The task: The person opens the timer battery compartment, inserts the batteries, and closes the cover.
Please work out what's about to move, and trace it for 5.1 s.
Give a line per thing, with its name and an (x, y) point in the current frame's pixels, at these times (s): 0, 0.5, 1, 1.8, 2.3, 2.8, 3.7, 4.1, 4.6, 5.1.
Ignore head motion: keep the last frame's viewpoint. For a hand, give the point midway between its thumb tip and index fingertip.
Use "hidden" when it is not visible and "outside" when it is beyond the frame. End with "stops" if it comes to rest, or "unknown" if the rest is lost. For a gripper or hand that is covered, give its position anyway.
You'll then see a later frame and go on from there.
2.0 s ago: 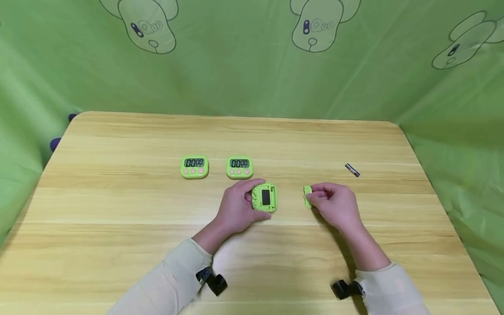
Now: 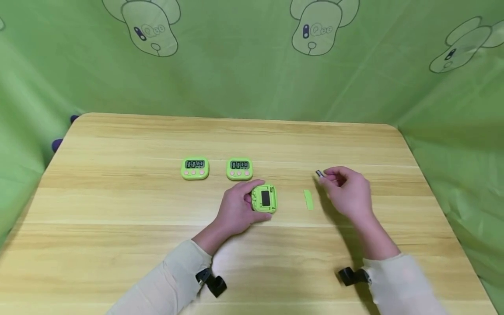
small black battery: (321, 175) (287, 191) (275, 195) (274, 197) stops
right hand: (333, 176) (300, 192) (290, 200) (286, 204) (285, 198) (285, 200) (284, 197) (295, 197) (320, 191) (317, 198)

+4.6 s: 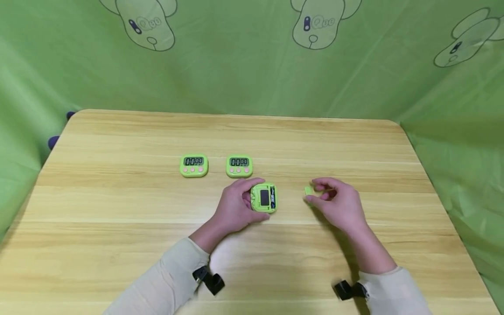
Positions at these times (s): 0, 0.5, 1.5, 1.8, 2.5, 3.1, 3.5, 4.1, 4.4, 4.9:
green digital timer: (264, 198) (264, 198) (263, 198) (264, 199) (264, 199) (264, 201) (263, 200) (264, 198) (266, 195) (277, 184)
green battery cover: (310, 194) (304, 197) (281, 198) (276, 199) (273, 198) (275, 200) (273, 199) (273, 195) hidden hidden
left hand: (279, 198) (278, 198) (279, 198) (279, 198) (279, 199) (280, 201) (280, 200) (274, 198) (277, 196) (280, 188)
right hand: (321, 189) (317, 195) (294, 194) (290, 195) (286, 196) (287, 201) (285, 199) (285, 194) (286, 198) (300, 181)

